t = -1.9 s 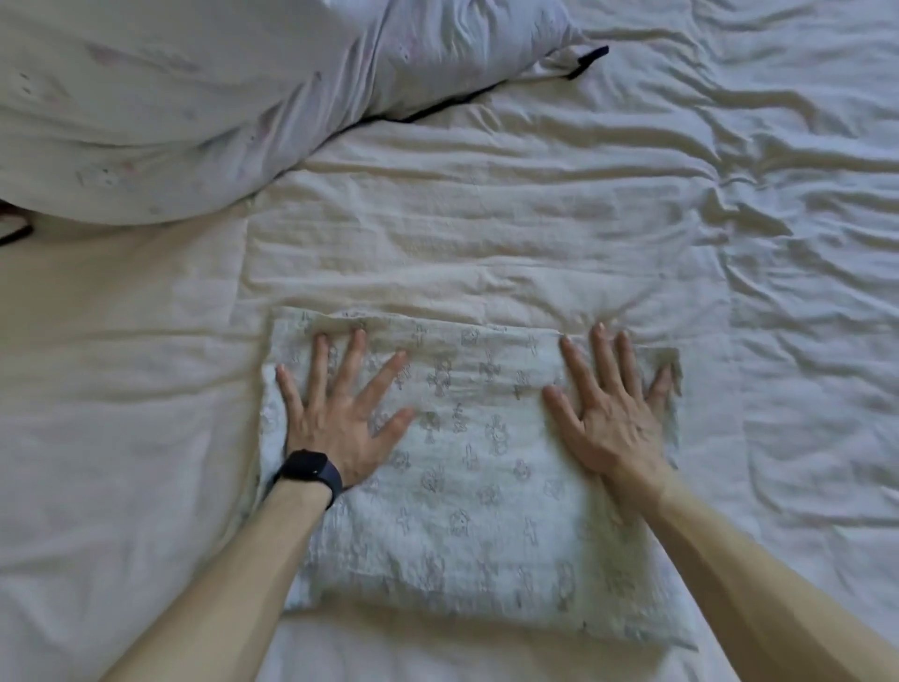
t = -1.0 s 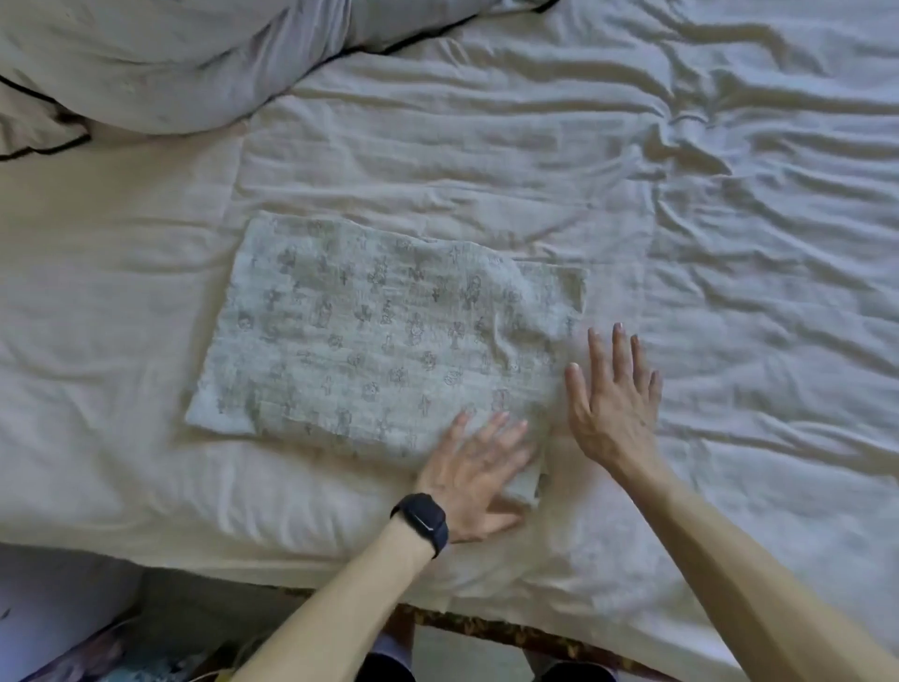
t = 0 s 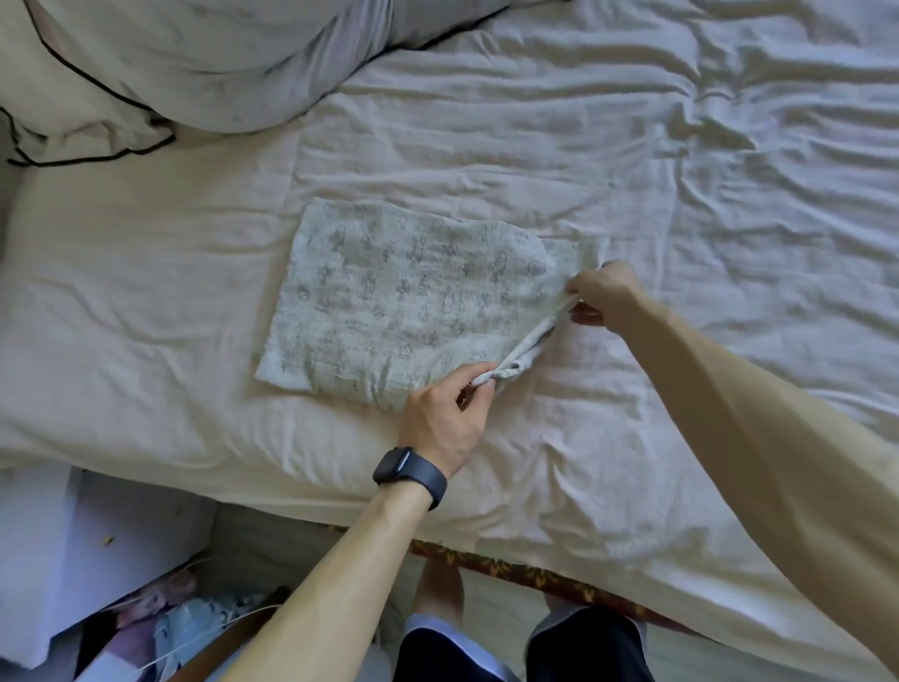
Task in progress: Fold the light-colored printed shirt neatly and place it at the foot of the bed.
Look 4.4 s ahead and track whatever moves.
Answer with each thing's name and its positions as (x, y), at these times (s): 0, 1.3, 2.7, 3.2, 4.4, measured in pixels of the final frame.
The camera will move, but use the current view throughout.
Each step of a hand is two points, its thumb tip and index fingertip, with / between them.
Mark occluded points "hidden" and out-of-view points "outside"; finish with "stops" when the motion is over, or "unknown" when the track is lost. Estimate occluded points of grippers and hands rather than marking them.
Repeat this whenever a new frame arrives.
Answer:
light-colored printed shirt: (414, 302) (360, 309) (365, 308) (364, 305) (370, 300)
left hand: (490, 379)/(496, 365) (252, 359)/(265, 349) (325, 318)/(331, 284) (278, 341)/(269, 348) (329, 348)/(335, 307)
right hand: (571, 291)/(574, 292) (271, 227)/(295, 218) (348, 307)/(370, 274) (350, 402)/(389, 355) (350, 346)/(366, 313)

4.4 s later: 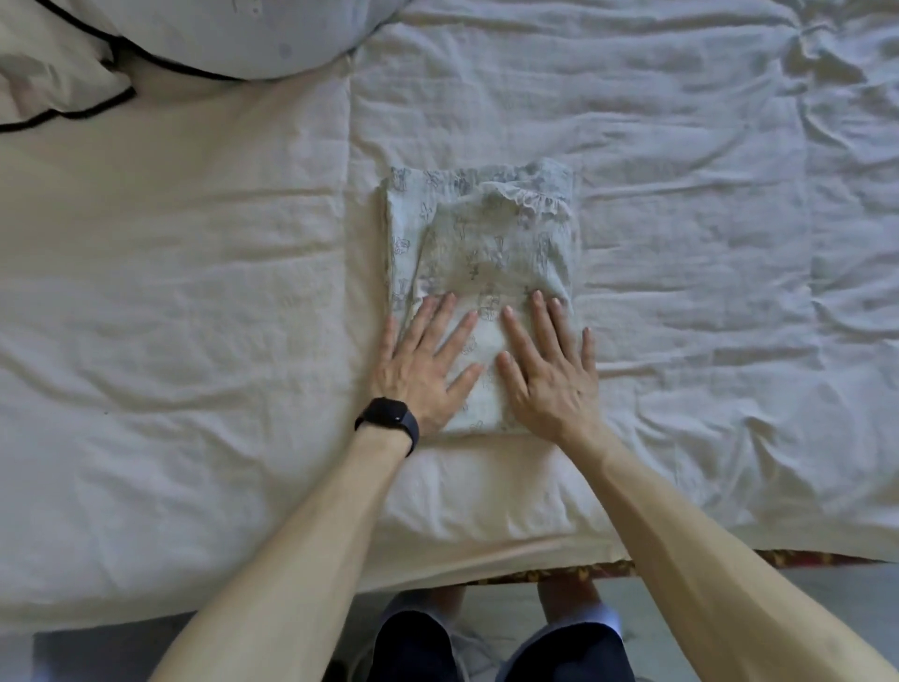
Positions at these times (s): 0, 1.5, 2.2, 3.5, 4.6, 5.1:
light-colored printed shirt: (482, 293) (519, 614) (511, 473) (494, 445) stops
left hand: (475, 361)/(469, 306) outside/(402, 669) (426, 442)/(418, 444) (475, 448)/(450, 390) (407, 427)/(402, 420) (399, 435)/(399, 411)
right hand: (504, 354)/(511, 308) outside/(644, 675) (597, 432)/(599, 432) (534, 412)/(550, 367) (574, 429)/(574, 422) (577, 440)/(569, 405)

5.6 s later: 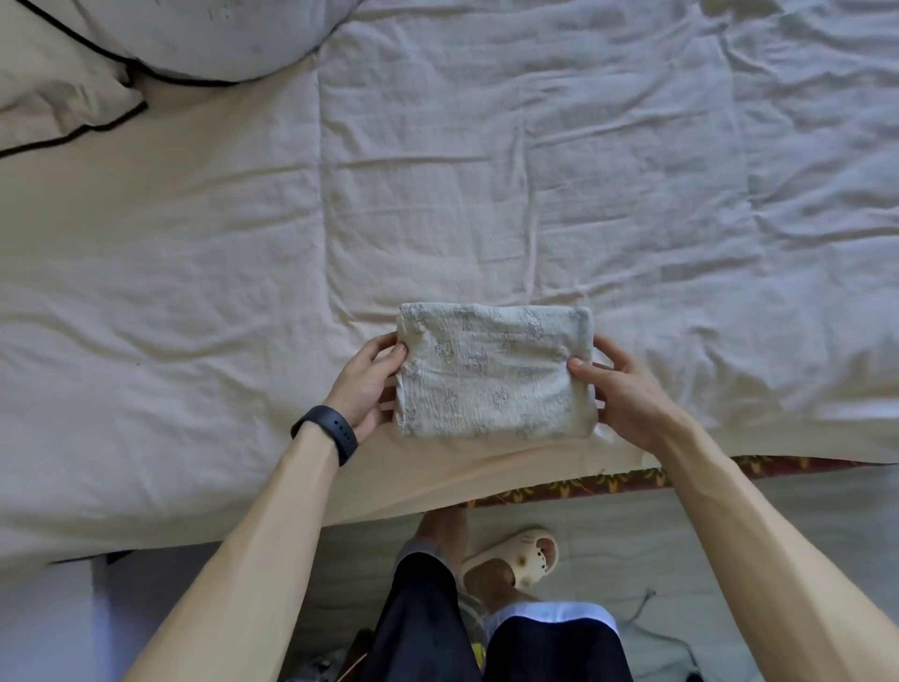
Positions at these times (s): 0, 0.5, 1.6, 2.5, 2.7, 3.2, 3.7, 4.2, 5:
light-colored printed shirt: (494, 370) (635, 422) hidden hidden hidden hidden hidden hidden outside
left hand: (405, 349)/(408, 338) (535, 366)/(538, 352) unknown
right hand: (569, 365)/(567, 333) (746, 433)/(746, 386) unknown

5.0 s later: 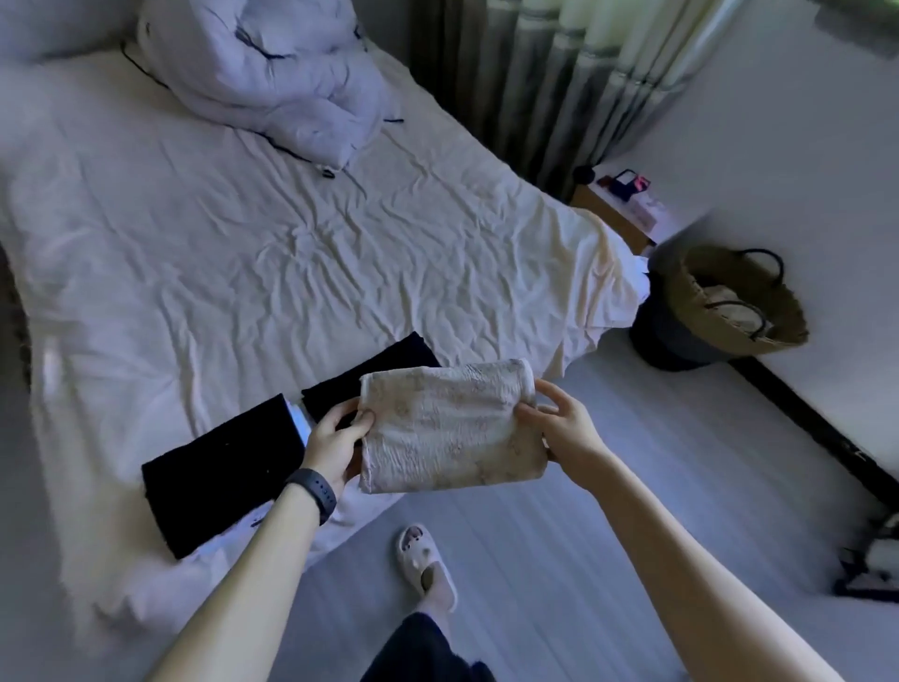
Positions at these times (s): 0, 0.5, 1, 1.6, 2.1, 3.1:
light-colored printed shirt: (451, 426) (401, 382) (383, 388) (376, 388) (375, 394) (383, 395)
left hand: (371, 413)/(368, 398) (340, 397)/(336, 391) (330, 403)/(322, 406) (328, 396)/(308, 390) (391, 393)/(371, 368) (399, 380)/(384, 360)
right hand: (518, 406)/(519, 380) (440, 349)/(437, 334) (412, 359)/(408, 348) (395, 356)/(398, 331) (398, 371)/(390, 350) (411, 371)/(401, 354)

